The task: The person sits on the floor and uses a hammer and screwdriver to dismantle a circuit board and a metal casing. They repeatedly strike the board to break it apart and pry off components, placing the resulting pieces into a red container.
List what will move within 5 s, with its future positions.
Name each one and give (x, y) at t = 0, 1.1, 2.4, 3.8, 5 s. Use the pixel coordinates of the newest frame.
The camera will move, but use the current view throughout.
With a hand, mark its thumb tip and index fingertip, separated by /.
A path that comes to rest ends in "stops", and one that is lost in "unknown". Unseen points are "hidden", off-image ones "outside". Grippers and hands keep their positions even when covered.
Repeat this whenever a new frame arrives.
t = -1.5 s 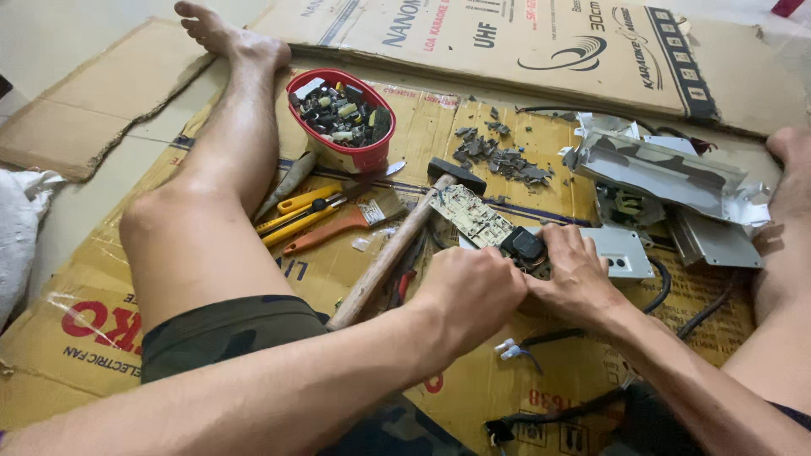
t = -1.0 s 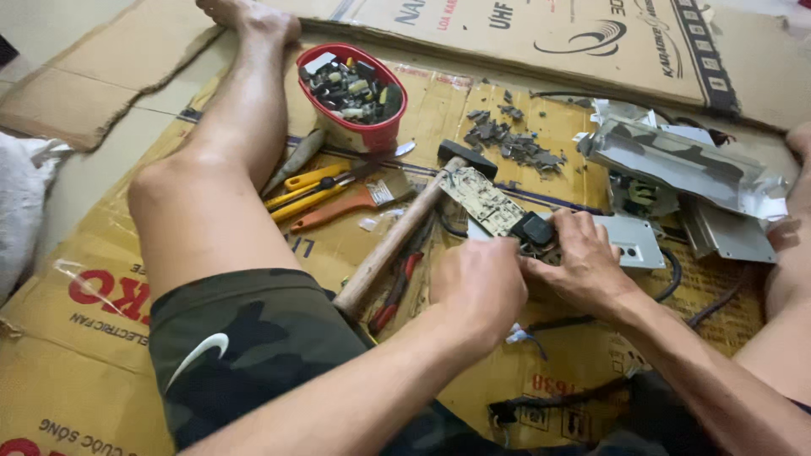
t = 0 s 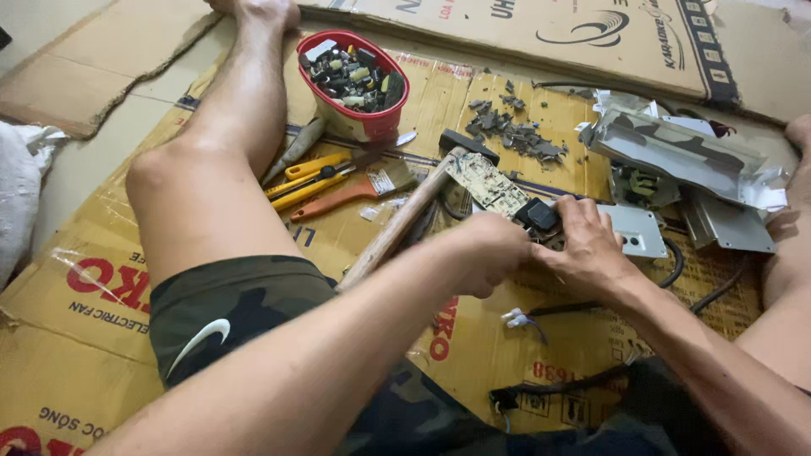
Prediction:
green and beige circuit board: (506, 201) (511, 199) (543, 186) (536, 199) (561, 200)
amber-handled screwdriver: hidden (511, 236) (491, 251) hidden hidden
left hand: (511, 245)/(514, 269) (501, 251)/(490, 251) (495, 260)/(496, 261) (526, 190)/(527, 197) (593, 166)/(593, 139)
right hand: (532, 250)/(556, 212) (524, 254)/(558, 215) (587, 244)/(603, 199) (567, 221)/(562, 196) (555, 212)/(556, 182)

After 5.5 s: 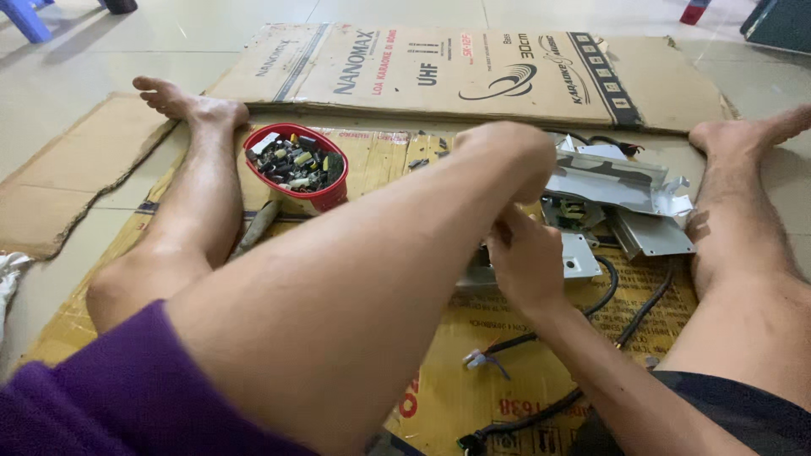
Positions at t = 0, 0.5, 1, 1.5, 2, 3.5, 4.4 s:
green and beige circuit board: (482, 257) (440, 240) (440, 241) (462, 250) (469, 261) (471, 291) (448, 275)
amber-handled screwdriver: hidden (506, 185) (506, 182) (502, 187) (509, 192) (525, 235) (506, 192)
wooden-handled hammer: hidden (372, 264) (365, 236) (440, 181) (457, 179) (437, 171) (387, 248)
left hand: (529, 195)/(514, 184) (365, 264)/(332, 269) (380, 253)/(367, 273) (457, 183)/(439, 232) (469, 193)/(436, 246) (452, 223)/(468, 189) (420, 252)/(401, 286)
right hand: (491, 219)/(489, 229) (483, 216)/(490, 223) (485, 213)/(491, 222) (481, 222)/(490, 230) (486, 229)/(494, 232) (491, 269)/(499, 272) (483, 237)/(493, 241)

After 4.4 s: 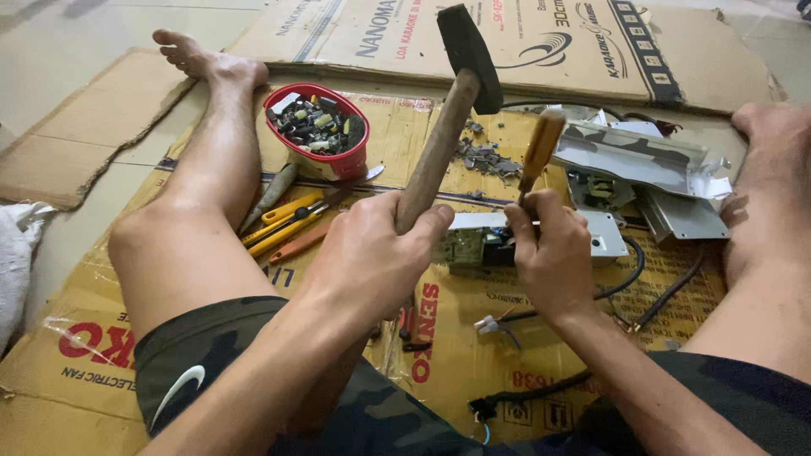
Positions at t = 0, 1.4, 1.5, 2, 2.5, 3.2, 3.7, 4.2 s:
green and beige circuit board: (469, 244) (505, 213) (507, 213) (508, 221) (477, 225) (483, 226) (476, 226) (470, 225)
amber-handled screwdriver: (537, 160) (547, 157) (548, 155) (542, 164) (541, 162) (532, 190) hidden hidden
wooden-handled hammer: (416, 203) (489, 160) (493, 113) (487, 171) (454, 135) (388, 244) stops
left hand: (448, 213)/(425, 248) (506, 172)/(475, 221) (519, 115)/(483, 184) (505, 185)/(470, 235) (476, 140)/(457, 187) (512, 160)/(469, 195) (557, 172)/(535, 171) (494, 276)/(473, 299)
right hand: (509, 207)/(519, 212) (524, 196)/(530, 199) (524, 192)/(535, 201) (521, 200)/(533, 209) (523, 208)/(523, 206) (534, 224)/(542, 241) (531, 211)/(531, 233) (494, 261)/(513, 239)

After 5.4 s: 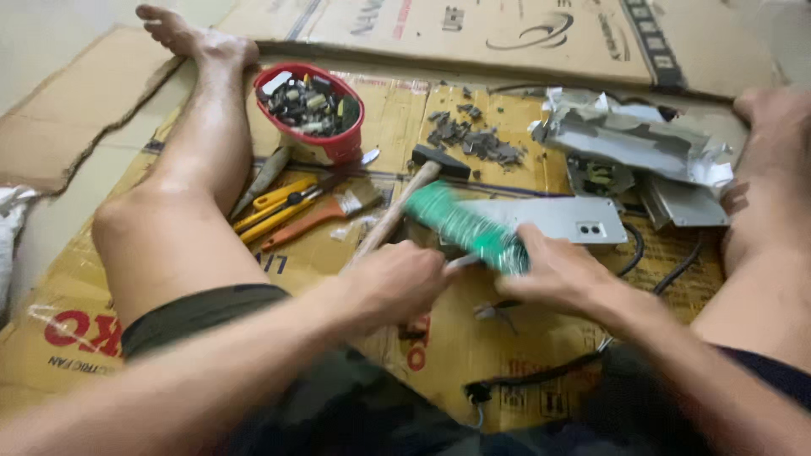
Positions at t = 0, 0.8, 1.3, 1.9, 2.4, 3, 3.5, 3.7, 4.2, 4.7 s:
green and beige circuit board: (466, 228) (508, 215) (534, 215) (495, 238) (509, 258) (495, 250) (488, 249) (491, 250) (482, 246) (508, 253)
amber-handled screwdriver: (454, 265) (460, 250) (467, 193) (470, 272) (490, 251) (514, 225) (513, 223) (512, 226) (499, 217) hidden
left hand: (438, 282)/(425, 285) (461, 253)/(436, 297) (472, 244)/(448, 202) (469, 306)/(437, 304) (503, 215)/(484, 228) (530, 206)/(518, 224) (528, 203)/(524, 219) (521, 206)/(522, 216) (501, 200)/(497, 213) (536, 188)/(534, 198)
right hand: (473, 278)/(531, 255) (517, 252)/(514, 250) (537, 238)/(548, 246) (539, 263)/(552, 262) (532, 279)/(538, 280) (537, 277)/(538, 279) (530, 279)/(540, 281) stops

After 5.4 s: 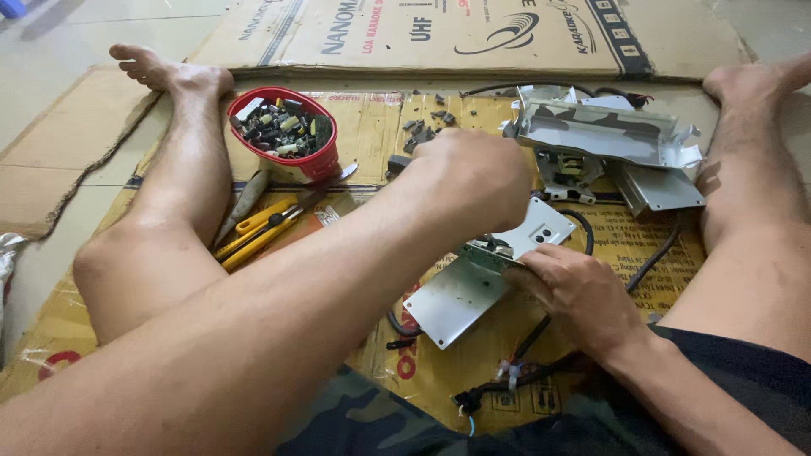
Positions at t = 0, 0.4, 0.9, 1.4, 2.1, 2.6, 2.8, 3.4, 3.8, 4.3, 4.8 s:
green and beige circuit board: (484, 255) (488, 256) (480, 256) (474, 255) (498, 244) (499, 249) (404, 220) (460, 220) (464, 220) (464, 225) (482, 233)
left hand: (490, 186)/(484, 194) (499, 186)/(494, 198) (499, 244)/(489, 233) (438, 250)/(433, 258) (480, 194)/(466, 203) (505, 201)/(482, 199) (497, 212)/(491, 221) (457, 276)/(455, 276) (457, 272)/(453, 277) (455, 266)/(464, 278) (453, 244)/(463, 264)
right hand: (509, 273)/(523, 283) (509, 268)/(519, 274) (471, 266)/(493, 268) (488, 268)/(507, 239) (492, 264)/(505, 225) (484, 264)/(491, 237) (499, 268)/(506, 261) (486, 263)/(488, 229) (484, 251)/(490, 225) (483, 261)/(487, 228) (495, 257)/(492, 228)

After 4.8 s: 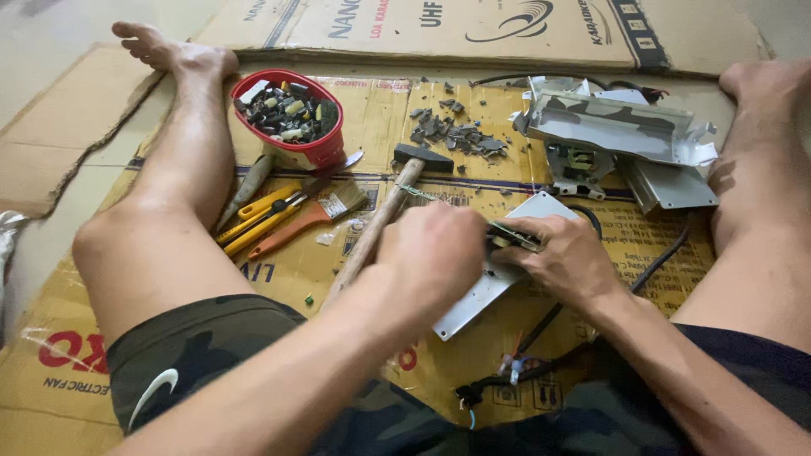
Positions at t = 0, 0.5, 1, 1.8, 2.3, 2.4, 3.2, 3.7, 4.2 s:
green and beige circuit board: (488, 225) (473, 217) (472, 215) (415, 197) (409, 201) (410, 197) (431, 216) (444, 218) (445, 218)
left hand: (458, 236)/(468, 257) (465, 243)/(481, 258) (460, 246)/(480, 254) (486, 217)/(490, 232) (485, 213)/(474, 226) (493, 238)/(489, 224) (480, 264)/(481, 259) (469, 262)/(480, 269) (474, 267)/(476, 271)
right hand: (500, 251)/(498, 221) (503, 253)/(499, 227) (494, 251)/(497, 227) (504, 260)/(510, 252) (501, 262)/(522, 264) (514, 260)/(529, 268) (511, 250)/(502, 229) (500, 242)/(504, 236) (492, 250)/(504, 234)

